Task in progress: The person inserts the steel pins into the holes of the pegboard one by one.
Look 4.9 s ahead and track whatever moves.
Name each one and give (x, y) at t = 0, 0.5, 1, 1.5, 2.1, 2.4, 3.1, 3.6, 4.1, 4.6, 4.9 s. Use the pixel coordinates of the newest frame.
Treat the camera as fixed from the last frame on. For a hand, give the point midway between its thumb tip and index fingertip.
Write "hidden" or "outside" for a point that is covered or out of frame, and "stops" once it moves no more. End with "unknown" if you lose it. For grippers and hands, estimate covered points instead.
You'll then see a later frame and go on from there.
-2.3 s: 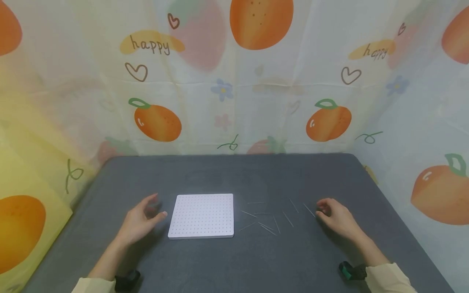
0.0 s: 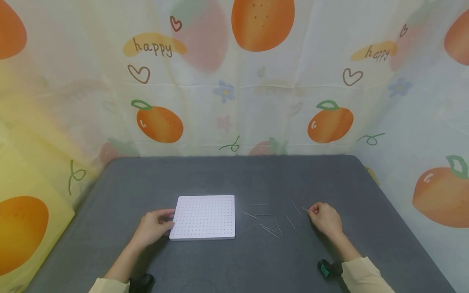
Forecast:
thin steel pin: (307, 210) (308, 211) (303, 202) (291, 194) (271, 192) (260, 192) (236, 197) (220, 201) (206, 203) (203, 205) (202, 206)
right hand: (305, 212) (307, 211) (301, 203) (287, 195) (268, 191) (256, 192) (233, 195) (217, 197) (204, 198) (201, 200) (200, 201)

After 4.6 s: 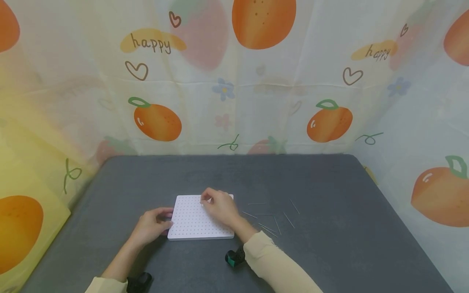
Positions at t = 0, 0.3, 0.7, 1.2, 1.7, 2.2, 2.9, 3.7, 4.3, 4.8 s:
right hand: (199, 200) (198, 201) (198, 203) (198, 203) (207, 199) (222, 195) (251, 188) (282, 192) (290, 199) (288, 203)

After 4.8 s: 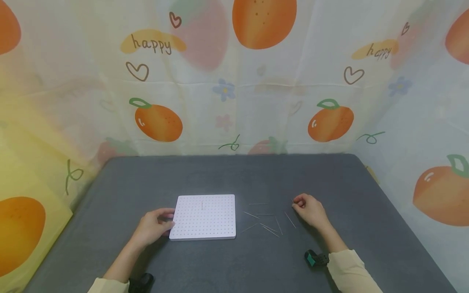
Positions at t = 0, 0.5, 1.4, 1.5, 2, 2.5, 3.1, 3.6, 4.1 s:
thin steel pin: (295, 205) (294, 204) (294, 204) (294, 204) (292, 204) (292, 203) (288, 198) (276, 195) (265, 194)
right hand: (289, 203) (290, 203) (291, 205) (290, 205) (291, 205) (292, 205) (286, 197) (273, 194) (262, 194)

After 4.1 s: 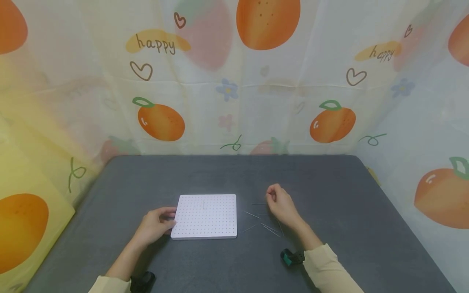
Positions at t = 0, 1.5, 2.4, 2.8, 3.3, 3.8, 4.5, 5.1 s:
thin steel pin: (267, 194) (225, 201) (211, 203) (208, 204) stops
right hand: (263, 194) (222, 197) (209, 199) (205, 200) (204, 201) (204, 203) (219, 201) (241, 196)

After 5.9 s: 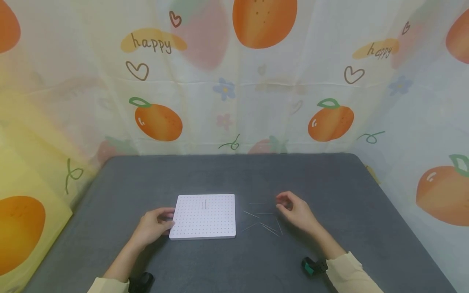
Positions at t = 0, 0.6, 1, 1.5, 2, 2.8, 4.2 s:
thin steel pin: (290, 219) (290, 219) (290, 219) (288, 216) (288, 216) (288, 216) (280, 205)
right hand: (272, 201) (282, 210) (282, 215) (283, 216) (284, 217) (285, 218) (277, 204)

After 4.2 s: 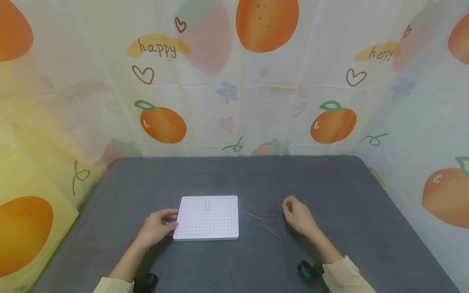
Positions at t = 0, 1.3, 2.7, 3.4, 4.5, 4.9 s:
thin steel pin: (283, 206) (250, 207) (216, 209) (211, 209) stops
right hand: (280, 206) (247, 204) (214, 205) (209, 206) (210, 207) (215, 206)

